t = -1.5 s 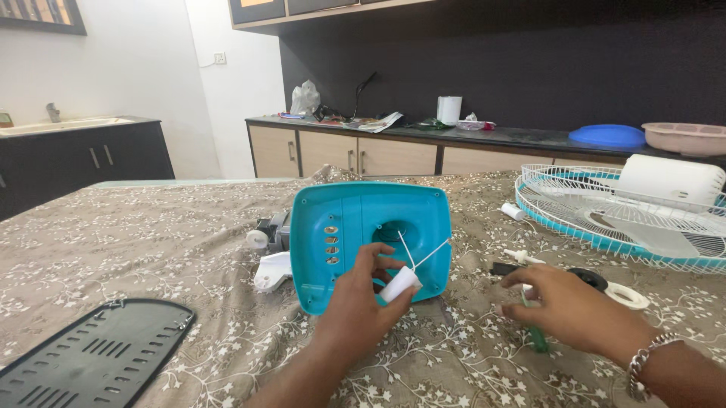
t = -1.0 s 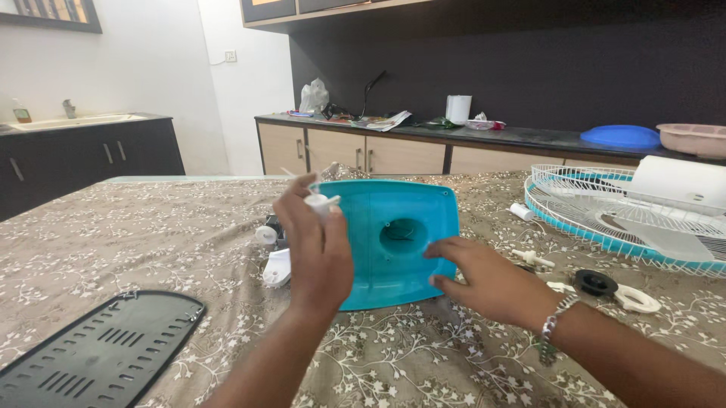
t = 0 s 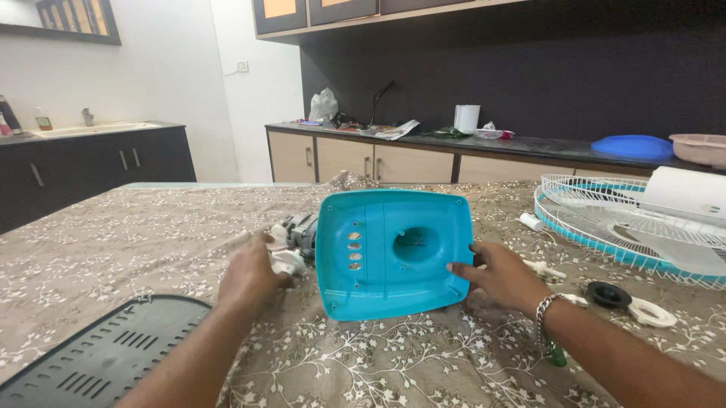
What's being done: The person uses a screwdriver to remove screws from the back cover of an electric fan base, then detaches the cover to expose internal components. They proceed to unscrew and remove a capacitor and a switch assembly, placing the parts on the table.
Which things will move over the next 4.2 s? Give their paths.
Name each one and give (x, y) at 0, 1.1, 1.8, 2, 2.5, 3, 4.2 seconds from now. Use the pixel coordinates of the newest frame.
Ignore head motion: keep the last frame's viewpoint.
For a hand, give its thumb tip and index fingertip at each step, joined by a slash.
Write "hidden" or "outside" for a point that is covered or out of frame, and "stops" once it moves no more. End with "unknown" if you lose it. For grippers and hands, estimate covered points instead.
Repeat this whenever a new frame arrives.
teal plastic fan base: (392, 254) (386, 248) (362, 248) (371, 259) (375, 258) (381, 258) (381, 258)
white cylindrical capacitor with leads: (287, 263) hidden (258, 268) (258, 268) (258, 268) (391, 254) (448, 316)
thin black fan wire: (413, 245) hidden hidden (383, 244) (391, 255) hidden (398, 260)
left hand: (289, 277)/(267, 240) (331, 221)/(326, 222) (295, 219)/(290, 223) (297, 223)/(292, 228) (311, 222)/(287, 215) (406, 254)/(373, 191) (438, 295)/(431, 285)
right hand: (451, 269)/(470, 256) (406, 256)/(402, 249) (393, 246)/(383, 241) (397, 261)/(392, 254) (396, 294)/(395, 279) (418, 285)/(414, 274) (447, 282)/(437, 277)

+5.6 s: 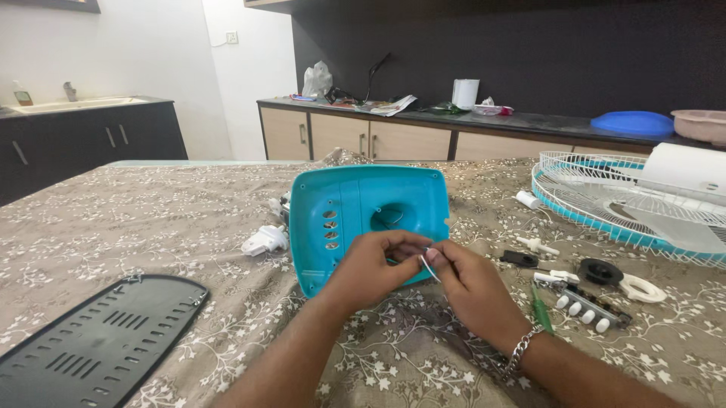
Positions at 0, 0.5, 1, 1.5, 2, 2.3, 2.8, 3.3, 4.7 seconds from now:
white cylindrical capacitor with leads: hidden hidden (457, 277) (463, 267) (458, 275) (463, 313) (466, 272) (469, 314) (469, 273)
thin black fan wire: (386, 224) (397, 235) (394, 234) (393, 229) (393, 230) (386, 227) (392, 232) (393, 231) (387, 225)
left hand: (423, 259)/(426, 243) (412, 264)/(414, 260) (405, 262)/(410, 261) (402, 254)/(409, 271) (408, 263)/(410, 262) (404, 255)/(405, 246) (407, 248)/(413, 268) (413, 260)/(409, 259) (401, 238)/(410, 271)
right hand: (431, 254)/(428, 265) (422, 268)/(427, 265) (421, 269)/(422, 259) (432, 269)/(428, 255) (426, 272)/(424, 263) (427, 257)/(419, 269) (433, 270)/(426, 258) (426, 264)/(428, 277) (432, 269)/(430, 259)

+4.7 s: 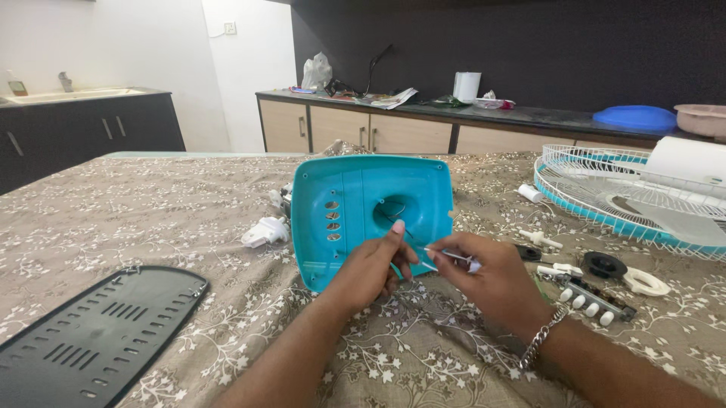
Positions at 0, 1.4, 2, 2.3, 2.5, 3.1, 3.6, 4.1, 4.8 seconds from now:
white cylindrical capacitor with leads: (473, 266) (469, 274) (473, 265) (470, 275) (479, 309) (471, 271) (477, 313) (475, 272) (475, 269)
left hand: (404, 231)/(413, 265) (419, 256)/(418, 272) (400, 232)/(410, 265) (417, 256)/(417, 271) (417, 258)/(416, 259) (414, 249)/(419, 274) (416, 258)/(412, 261) (417, 256)/(425, 276) (409, 242)/(420, 269)
right hand: (435, 263)/(433, 253) (435, 273)/(435, 263) (434, 262)/(433, 255) (434, 274)/(432, 265) (435, 257)/(429, 268) (433, 275)/(432, 263) (438, 254)/(434, 268) (438, 274)/(435, 264) (437, 262)/(436, 262)

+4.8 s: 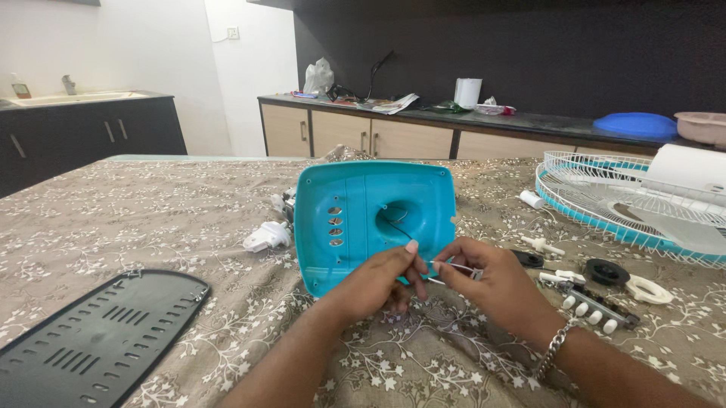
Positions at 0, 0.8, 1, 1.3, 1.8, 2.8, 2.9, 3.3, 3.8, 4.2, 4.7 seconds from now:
white cylindrical capacitor with leads: (478, 274) (481, 273) (481, 273) (491, 313) (483, 268) (483, 313) (483, 315) (469, 281) (479, 318) (480, 270) (491, 310)
left hand: (411, 247)/(423, 274) (413, 238)/(421, 266) (419, 246)/(425, 269) (425, 260)/(422, 263) (413, 240)/(424, 272) (419, 260)/(418, 257) (415, 251)/(416, 259) (419, 257)/(419, 278) (419, 247)/(417, 259) (408, 246)/(417, 273) (427, 269)/(427, 276)

